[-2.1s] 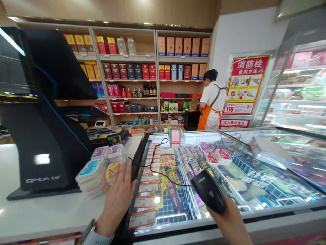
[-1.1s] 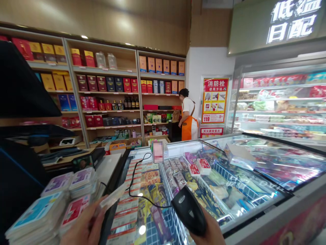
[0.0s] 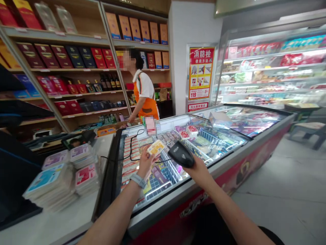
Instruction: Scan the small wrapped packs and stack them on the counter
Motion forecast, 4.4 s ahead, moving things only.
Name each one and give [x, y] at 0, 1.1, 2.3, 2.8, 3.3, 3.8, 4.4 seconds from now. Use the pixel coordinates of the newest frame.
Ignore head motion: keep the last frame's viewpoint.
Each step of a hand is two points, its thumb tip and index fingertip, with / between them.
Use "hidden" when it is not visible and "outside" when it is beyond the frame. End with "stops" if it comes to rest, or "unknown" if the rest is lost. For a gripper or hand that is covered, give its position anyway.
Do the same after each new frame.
black handheld barcode scanner: [181, 154] [176, 152] [163, 144] stops
small wrapped pack with yellow label: [156, 148] [147, 143] [146, 134] stops
left hand: [156, 154]/[150, 146] [149, 149]/[140, 140] [146, 140]/[139, 132] [146, 140]/[139, 134] [145, 141]/[138, 136] stops
right hand: [185, 165]/[181, 156] [178, 159]/[176, 149] [170, 147]/[165, 142] [169, 148]/[165, 143] stops

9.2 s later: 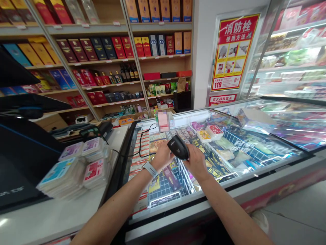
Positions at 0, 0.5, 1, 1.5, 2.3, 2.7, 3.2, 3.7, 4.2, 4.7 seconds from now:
small wrapped pack with red label: [94, 170] [94, 170] [95, 170] [127, 165] [149, 160] [146, 161] [150, 149] [148, 143] [148, 141] [151, 141]
left hand: [176, 151]/[178, 146] [128, 169]/[125, 153] [98, 181]/[102, 168] [119, 173]/[128, 164] [146, 165]/[146, 159] [146, 162]/[141, 152] [153, 149]/[152, 145] [150, 148]/[147, 144] [149, 147]/[145, 142] [150, 147]/[146, 141]

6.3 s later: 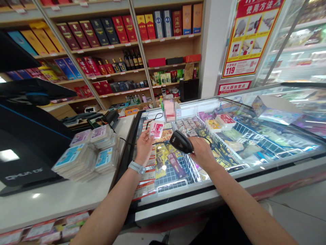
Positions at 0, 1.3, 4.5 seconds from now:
black handheld barcode scanner: [181, 142] [181, 142] [187, 137]
small wrapped pack with red label: [156, 130] [156, 130] [214, 123]
left hand: [156, 135]/[152, 130] [155, 136]/[152, 129] [180, 148]/[182, 140]
right hand: [190, 149]/[185, 142] [190, 149]/[186, 143] [190, 144]/[192, 136]

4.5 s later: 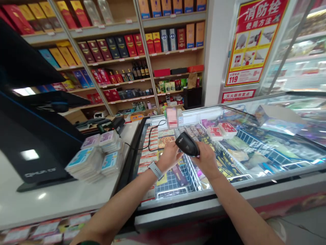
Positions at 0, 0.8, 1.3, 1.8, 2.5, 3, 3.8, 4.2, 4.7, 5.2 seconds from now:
small wrapped pack with blue label: [110, 161] [113, 159] [126, 160] [162, 160] [164, 141] [165, 140] [161, 138] stops
left hand: [180, 155]/[182, 147] [118, 169]/[122, 158] [117, 169]/[125, 155] [161, 157]/[165, 160] [156, 143]/[159, 141] [166, 141]/[164, 137] [161, 143]/[158, 134] stops

